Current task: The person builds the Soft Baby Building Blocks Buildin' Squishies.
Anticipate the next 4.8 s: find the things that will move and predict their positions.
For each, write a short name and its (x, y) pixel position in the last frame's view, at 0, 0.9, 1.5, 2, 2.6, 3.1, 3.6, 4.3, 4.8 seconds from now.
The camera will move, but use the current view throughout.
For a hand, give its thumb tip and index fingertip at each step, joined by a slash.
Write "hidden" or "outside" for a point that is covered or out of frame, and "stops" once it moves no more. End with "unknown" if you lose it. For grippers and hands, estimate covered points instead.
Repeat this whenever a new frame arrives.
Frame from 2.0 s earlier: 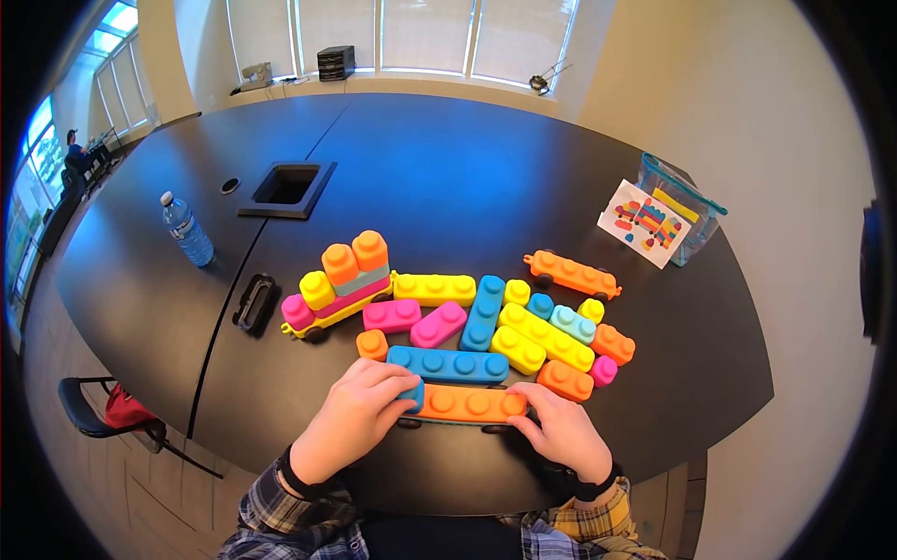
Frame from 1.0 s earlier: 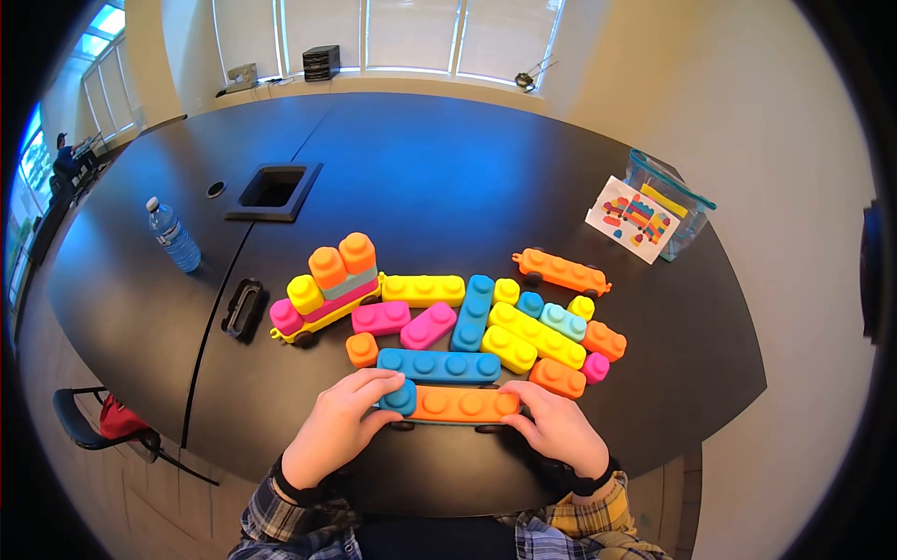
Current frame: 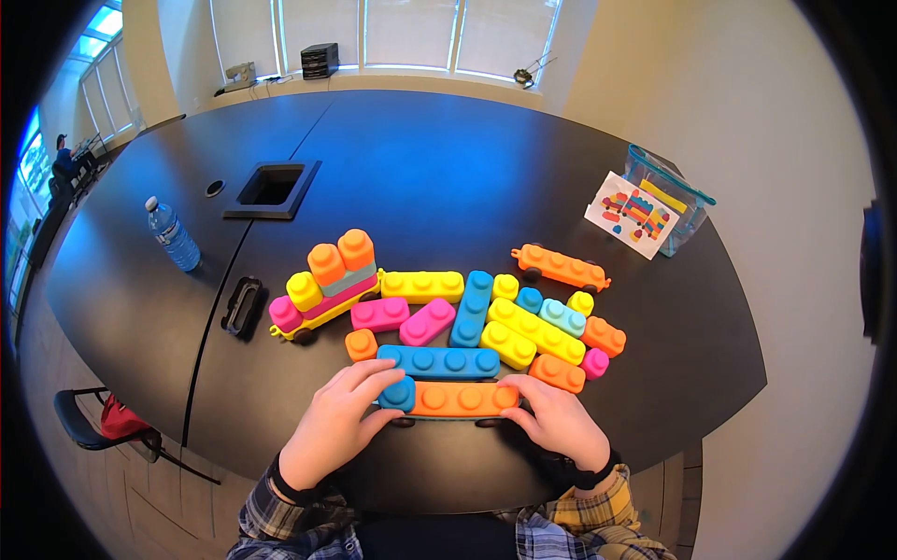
yellow three-stud block: (422, 286) (419, 286) (449, 284) (474, 394) stops
left hand: (397, 409)/(397, 373) (394, 416)/(398, 391) (393, 408)/(397, 391) (394, 407)/(399, 390) (393, 408)/(396, 389) (391, 405)/(396, 391) (392, 408)/(395, 391) (369, 323)/(366, 303) (359, 309)/(360, 289)
right hand: (502, 410)/(504, 382) (451, 280)/(456, 270) (488, 285)/(493, 268) (521, 398)/(528, 377) (491, 409)/(489, 378) (486, 415)/(488, 385) (503, 411)/(505, 375) stops

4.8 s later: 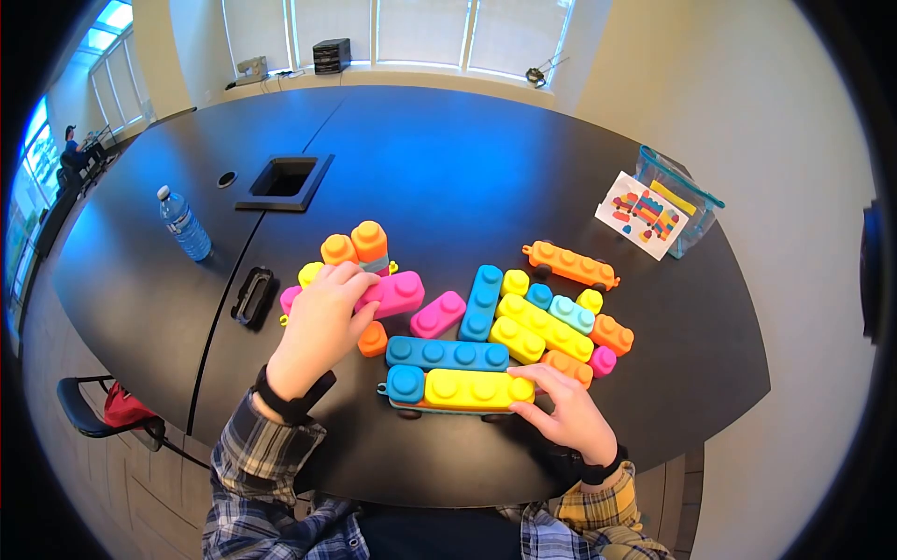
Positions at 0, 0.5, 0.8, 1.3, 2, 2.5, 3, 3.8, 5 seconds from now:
pink two-stud block: (391, 294) (424, 373) (424, 373) (426, 373) (428, 374) (429, 375) (431, 375) (428, 380) (424, 381)
left hand: (372, 300)/(374, 280) (400, 385)/(408, 353) stops

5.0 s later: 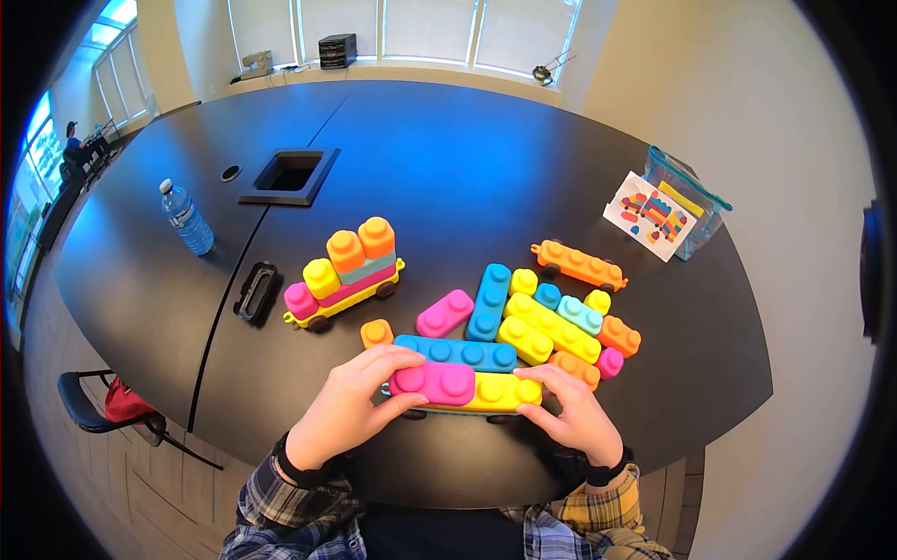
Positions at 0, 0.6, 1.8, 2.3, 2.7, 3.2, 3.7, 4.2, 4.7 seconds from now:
pink two-stud block: (444, 312) (444, 312) (528, 385) (517, 390) (515, 394) (513, 409) stops
blue three-stud block: (489, 301) (489, 301) (489, 301) (489, 301) (489, 301) (487, 303) (501, 259) (463, 294) (452, 313)
right hand: (517, 407)/(518, 369) (524, 348)/(526, 311) (546, 385)/(551, 360) (510, 395)/(512, 360) (521, 392)/(512, 356) (501, 274)/(493, 267) (539, 258)/(549, 243) (485, 286)/(499, 273) (478, 356)/(472, 333)

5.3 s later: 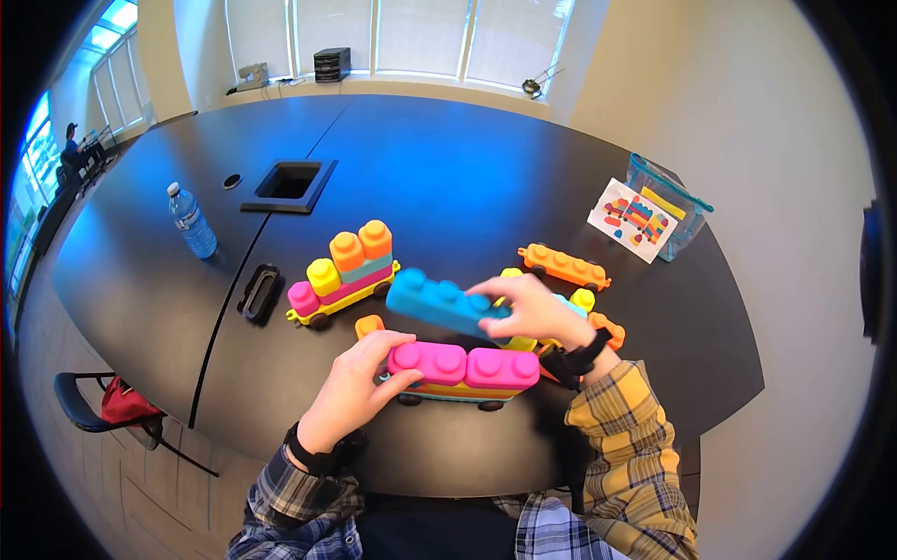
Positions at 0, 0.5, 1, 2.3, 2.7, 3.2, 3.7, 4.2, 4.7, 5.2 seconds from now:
light-blue wheeled base with long orange block: (453, 398) (454, 397) (451, 400) (447, 397) (448, 396) (462, 347) (459, 240) (461, 259) (462, 266) (460, 268)
small blue block: hidden hidden hidden hidden hidden (412, 326) (421, 221) (428, 240) (425, 249) (424, 250)
yellow three-stud block: (472, 392) (472, 392) (472, 392) (472, 392) (472, 392) (482, 335) (473, 227) (477, 249) (477, 255) (477, 256)
pink two-stud block: (428, 361) (425, 380) (425, 380) (425, 380) (425, 380) (438, 313) (439, 208) (440, 229) (440, 238) (439, 238)
pink two-stud block: (502, 368) (502, 368) (502, 368) (502, 368) (502, 368) (508, 318) (488, 212) (491, 235) (493, 242) (496, 245)
blue four-stud block: (448, 307) (471, 356) (465, 356) (462, 357) (464, 356) (492, 283) (473, 190) (474, 212) stops
small orange block: (369, 326) (369, 326) (369, 326) (393, 334) (403, 339) (416, 252) (426, 167) (429, 188) stops
left hand: (417, 372)/(409, 335) (416, 374)/(405, 315) (412, 359)/(411, 317) (386, 357)/(401, 299) (397, 365)/(413, 302) (421, 300)/(413, 218) (427, 190)/(423, 145) (406, 234)/(403, 181) (372, 250)/(369, 220) (390, 319)/(384, 260)
right hand: (483, 322)/(468, 292) (508, 376)/(495, 329) (504, 377)/(492, 331) (505, 375)/(512, 333) (503, 377)/(510, 334) (531, 324)/(549, 266) (500, 215)/(510, 190) (505, 241)/(507, 196) (506, 248)/(507, 203) (582, 280)/(573, 249)

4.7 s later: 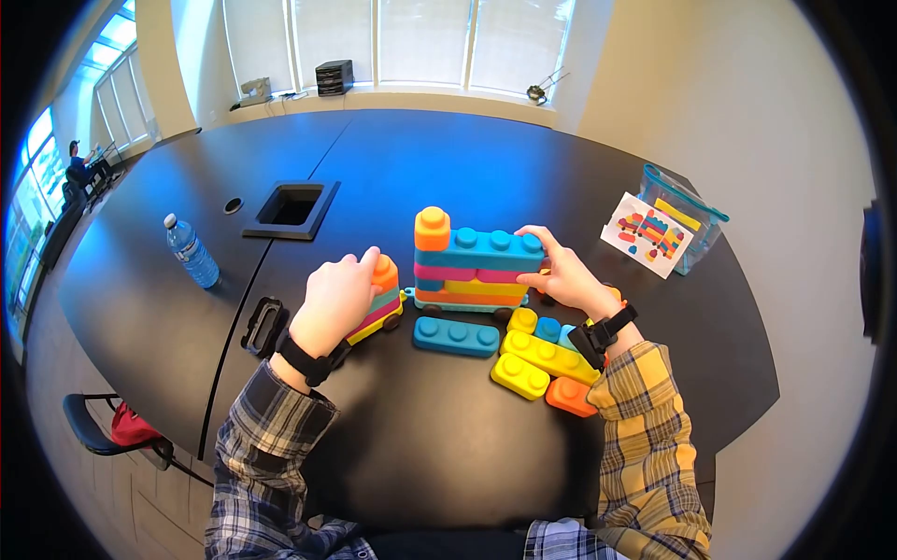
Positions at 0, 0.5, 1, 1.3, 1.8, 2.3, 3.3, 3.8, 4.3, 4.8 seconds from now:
blue three-stud block: (455, 336) (455, 336) (455, 336) (455, 336) (455, 336) (455, 336) (453, 335) (465, 354) (459, 407) (458, 409)
orange wheeled base: (574, 294) (574, 289) (604, 289) (505, 411) (470, 429) (479, 423) (477, 423) (475, 431) stops
left hand: (375, 284)/(370, 253) (394, 364)/(385, 305) (398, 406)/(389, 359) (424, 422)/(422, 362) (432, 431)/(437, 399) (432, 425)/(436, 397) (425, 428)/(431, 394) (416, 407)/(409, 345) (425, 415)/(423, 388) (426, 420)/(423, 396)
right hand: (516, 278)/(517, 229) (595, 303)/(586, 270) (613, 321)/(617, 279) (531, 426)/(525, 379) (487, 433)/(477, 398) (522, 421)/(519, 405) (485, 336)/(493, 321) (505, 363)/(510, 342) (499, 417)/(502, 396) (494, 419)/(498, 400)

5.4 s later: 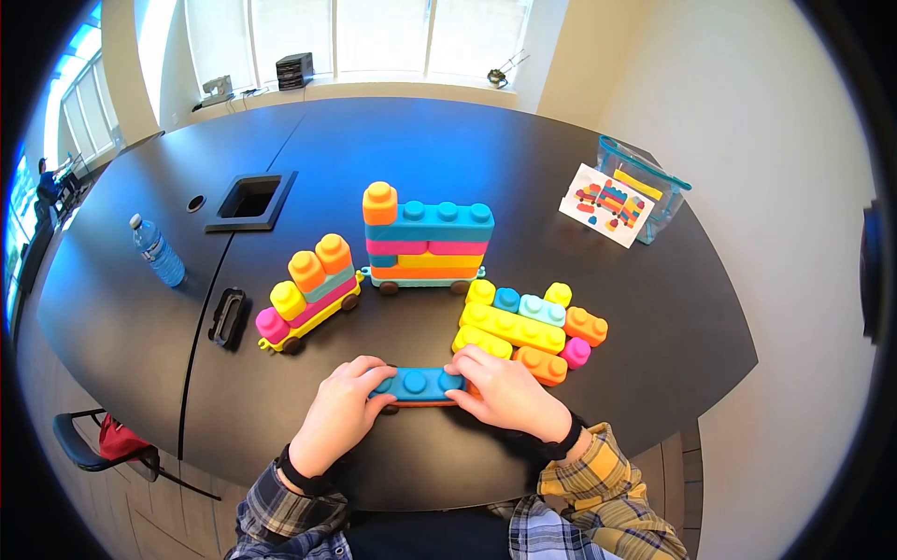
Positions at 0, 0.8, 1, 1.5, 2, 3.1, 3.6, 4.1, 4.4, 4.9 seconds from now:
blue three-stud block: (418, 384) (422, 384) (422, 385) (421, 384) (421, 384) (417, 383) (415, 385) (416, 399) (423, 399) (444, 389)
small yellow block: (558, 294) (558, 293) (552, 287) (481, 381) stops
orange two-stud block: (586, 325) (586, 325) (586, 325) (586, 325) (586, 325) (586, 326) (466, 348) (401, 377) stops
right hand: (449, 391)/(452, 372) (564, 292)/(570, 282) (560, 292)/(564, 273) (489, 388)/(488, 365) (485, 389)/(486, 365) (596, 332)/(601, 319) (491, 362)/(494, 328) (420, 385)/(424, 357) (419, 389)/(423, 359) (480, 374)/(482, 331)

